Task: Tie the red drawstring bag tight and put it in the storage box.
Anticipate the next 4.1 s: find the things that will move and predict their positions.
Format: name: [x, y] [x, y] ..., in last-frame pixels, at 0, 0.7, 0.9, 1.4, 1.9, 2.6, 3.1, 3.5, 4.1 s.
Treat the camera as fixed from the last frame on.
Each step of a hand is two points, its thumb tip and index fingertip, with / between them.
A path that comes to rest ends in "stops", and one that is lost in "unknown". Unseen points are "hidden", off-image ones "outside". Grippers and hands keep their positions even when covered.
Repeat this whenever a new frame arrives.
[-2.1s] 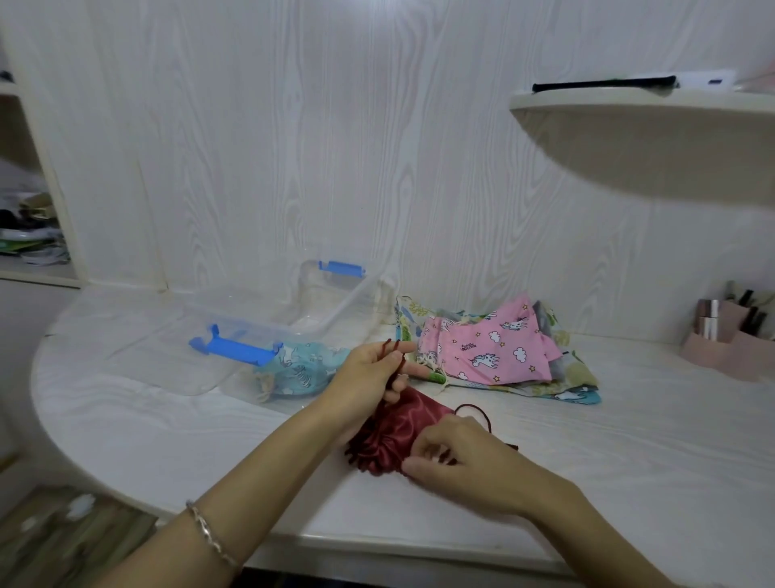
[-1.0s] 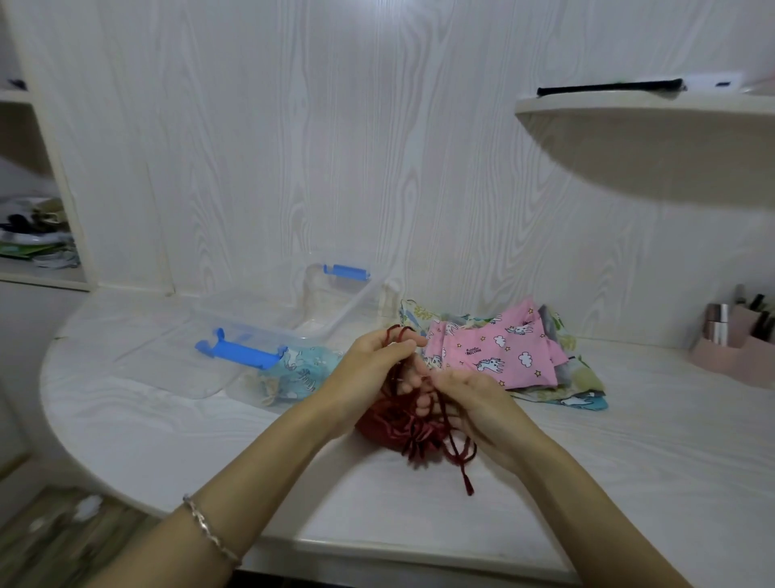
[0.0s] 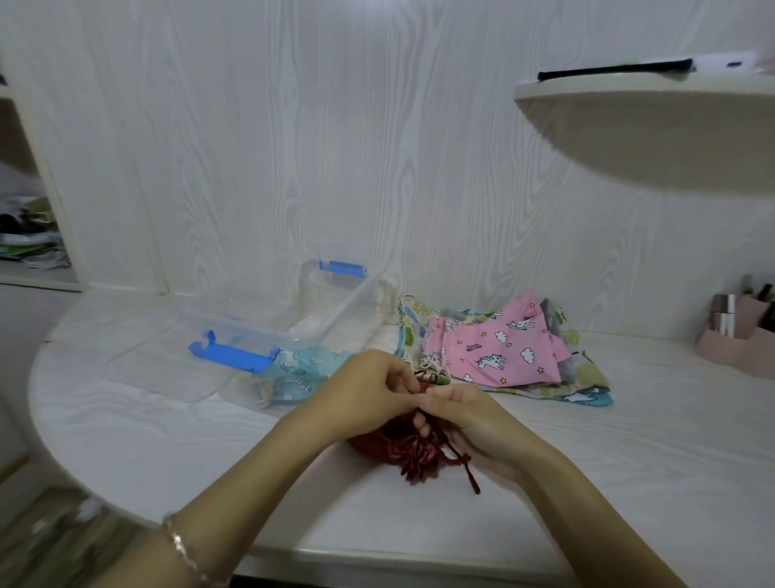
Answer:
red satin drawstring bag: [397, 444] [400, 461] [395, 459] [388, 455] [388, 456] [387, 455] [392, 457] [401, 443] [410, 441]
left hand: [416, 396]/[418, 394] [419, 406]/[416, 406] [417, 405]/[415, 408] [416, 410]/[427, 395] [429, 403]/[425, 421] [421, 411]/[414, 423] [426, 417]/[419, 428] [432, 393]/[429, 396] [439, 379]/[437, 397]
right hand: [414, 401]/[409, 418] [416, 425]/[411, 431] [415, 424]/[409, 426] [426, 416]/[438, 398] [420, 412]/[443, 403] [428, 422]/[406, 407] [419, 406]/[411, 414] [425, 393]/[425, 411] [438, 401]/[442, 416]

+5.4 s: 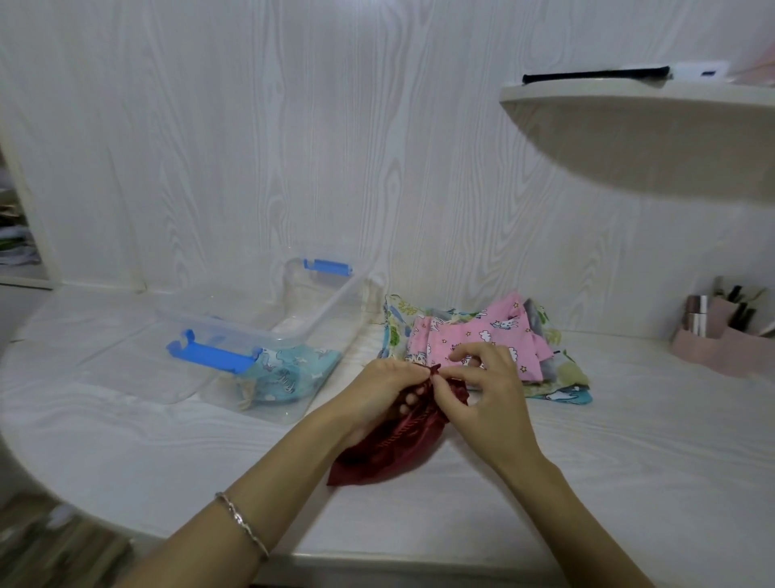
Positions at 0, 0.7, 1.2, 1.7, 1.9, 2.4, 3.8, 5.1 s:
red satin drawstring bag: [394, 439] [409, 433] [407, 408] [403, 428] [396, 426] [388, 430] [285, 319] [283, 358]
left hand: [430, 374]/[429, 388] [420, 400]/[419, 406] [395, 374]/[398, 388] [411, 386]/[385, 412] [394, 387]/[371, 412] [413, 352]/[416, 377] [261, 306]/[268, 320] [271, 383]/[271, 375]
right hand: [434, 377]/[432, 377] [459, 374]/[458, 381] [469, 361]/[470, 376] [460, 367]/[474, 386] [456, 370]/[469, 391] [425, 426]/[404, 387] [245, 326]/[263, 304] [312, 336]/[318, 347]

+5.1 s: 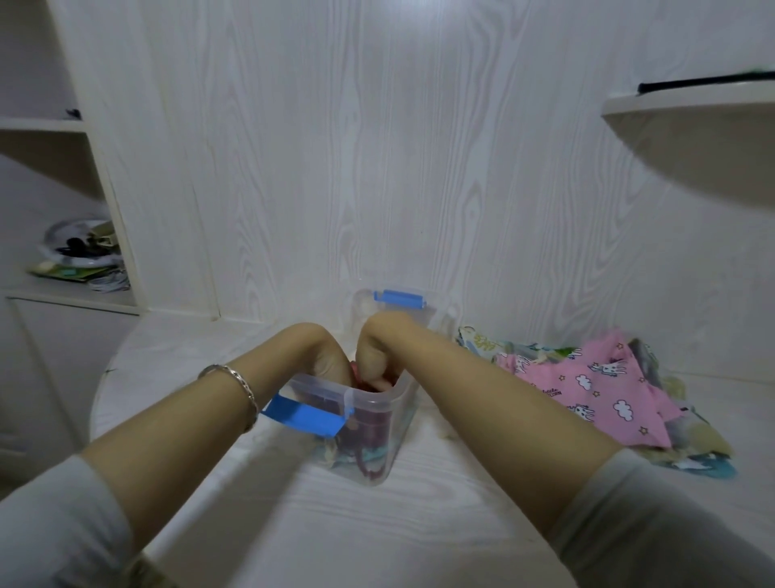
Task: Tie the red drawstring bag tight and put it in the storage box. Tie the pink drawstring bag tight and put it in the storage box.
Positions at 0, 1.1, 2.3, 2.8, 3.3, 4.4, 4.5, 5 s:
pink unicorn drawstring bag: hidden [584, 393] [523, 424] [519, 427] [525, 451] [522, 473] stops
left hand: [353, 435]/[347, 420] [512, 385]/[511, 379] [539, 358]/[513, 374] [505, 303]/[531, 329] [504, 336]/[523, 342] [557, 396]/[543, 430] [547, 389]/[531, 424] [553, 395]/[541, 424]
right hand: [392, 381]/[397, 392] [511, 424]/[518, 417] [592, 352]/[631, 393] [609, 320]/[603, 343] [567, 373]/[550, 353] [551, 413]/[547, 369] [548, 414]/[534, 365] [556, 420]/[563, 428]

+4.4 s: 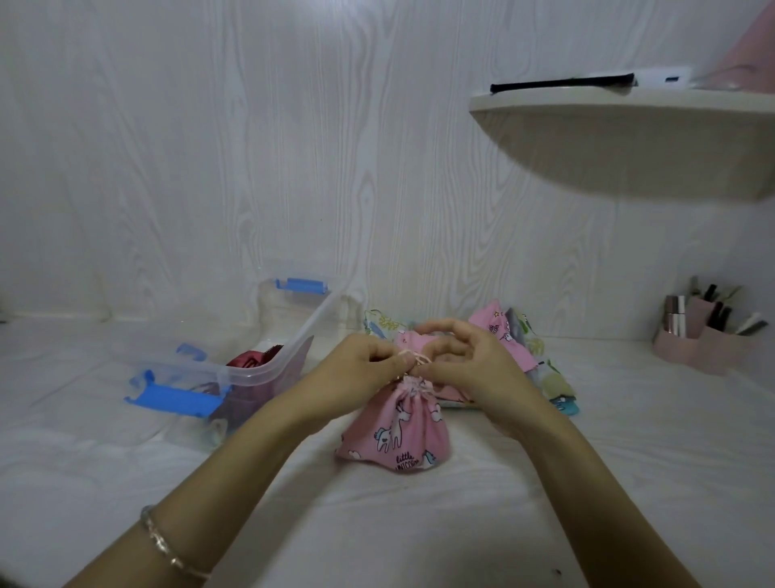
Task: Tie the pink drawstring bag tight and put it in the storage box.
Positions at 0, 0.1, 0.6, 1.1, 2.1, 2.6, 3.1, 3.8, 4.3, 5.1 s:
left hand: [416, 356]/[408, 387] [409, 351]/[400, 385] [412, 355]/[401, 381] [408, 346]/[419, 372] [392, 315]/[400, 330] [409, 372]/[405, 351] [392, 374]/[404, 362] [399, 362]/[400, 369] [395, 361]/[389, 381] [395, 363]/[391, 377]
right hand: [411, 371]/[412, 334] [410, 373]/[397, 331] [420, 378]/[415, 381] [421, 337]/[399, 345] [406, 360]/[420, 378] [400, 357]/[393, 377] [403, 359]/[405, 373] [402, 374]/[407, 355] [396, 367]/[389, 368] [400, 373]/[401, 380]

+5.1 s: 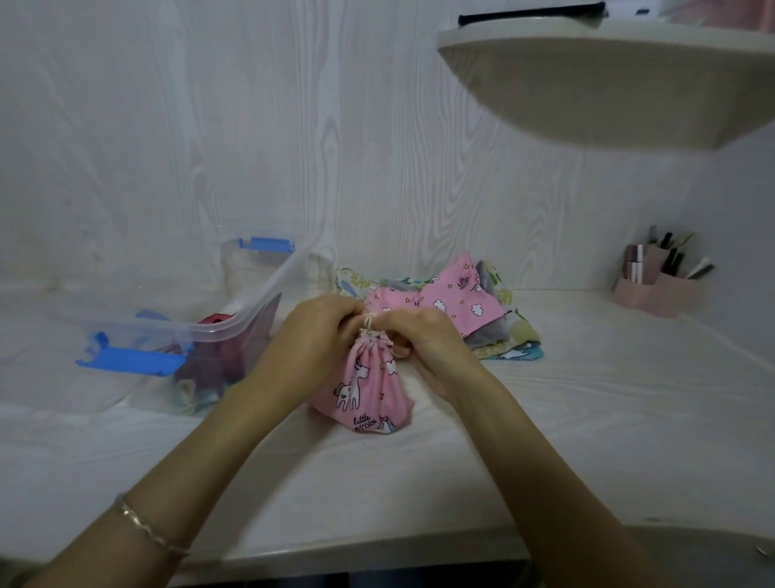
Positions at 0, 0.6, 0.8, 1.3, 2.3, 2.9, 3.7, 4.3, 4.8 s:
pink unicorn drawstring bag: [366, 389] [362, 385] [365, 385] [367, 383] [371, 393] [371, 406] [369, 407] [368, 415] [368, 408]
left hand: [364, 314]/[361, 329] [365, 310]/[359, 331] [372, 320]/[377, 323] [364, 312]/[367, 314] [371, 327]/[372, 308] [377, 347]/[375, 330] [376, 336]/[365, 324] [365, 352]/[362, 364] [360, 345]/[357, 346]
right hand: [370, 324]/[371, 330] [362, 317]/[364, 315] [375, 315]/[374, 321] [395, 304]/[380, 338] [358, 335]/[356, 335] [369, 354]/[362, 355] [370, 358]/[364, 351] [366, 352]/[358, 345] [368, 342]/[373, 358]

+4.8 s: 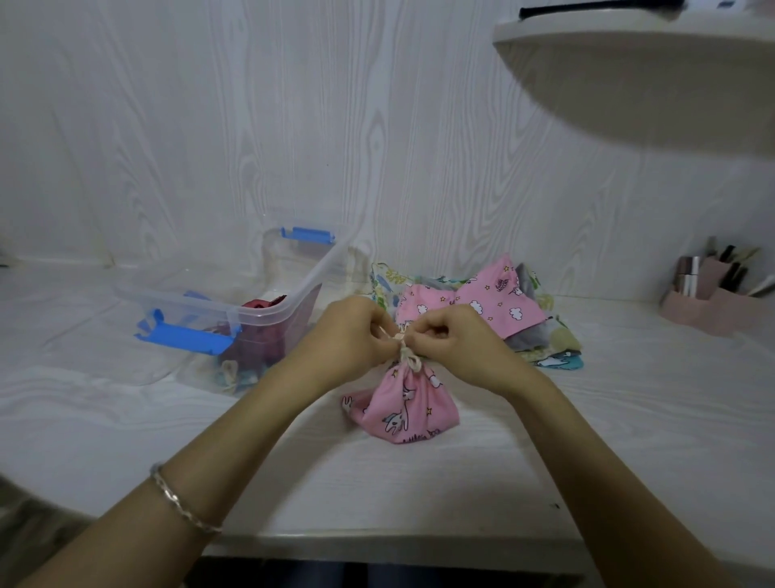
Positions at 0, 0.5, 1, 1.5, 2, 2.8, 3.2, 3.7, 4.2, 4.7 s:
pink unicorn drawstring bag: [403, 404] [402, 398] [400, 397] [401, 397] [412, 361] [274, 174] [248, 263] [271, 308] [270, 307] [269, 317]
left hand: [398, 340]/[395, 341] [402, 332]/[405, 333] [402, 327]/[401, 342] [393, 345]/[395, 350] [396, 300]/[386, 322] [296, 165]/[315, 166] [262, 267]/[272, 276] [260, 332]/[239, 327] [253, 319]/[255, 319] [262, 330]/[253, 327]
right hand: [407, 337]/[411, 354] [403, 339]/[411, 347] [408, 333]/[408, 331] [434, 339]/[434, 345] [402, 338]/[396, 321] [273, 189]/[285, 177] [241, 270]/[237, 258] [273, 306]/[278, 302] [277, 304]/[280, 307] [279, 309]/[285, 313]

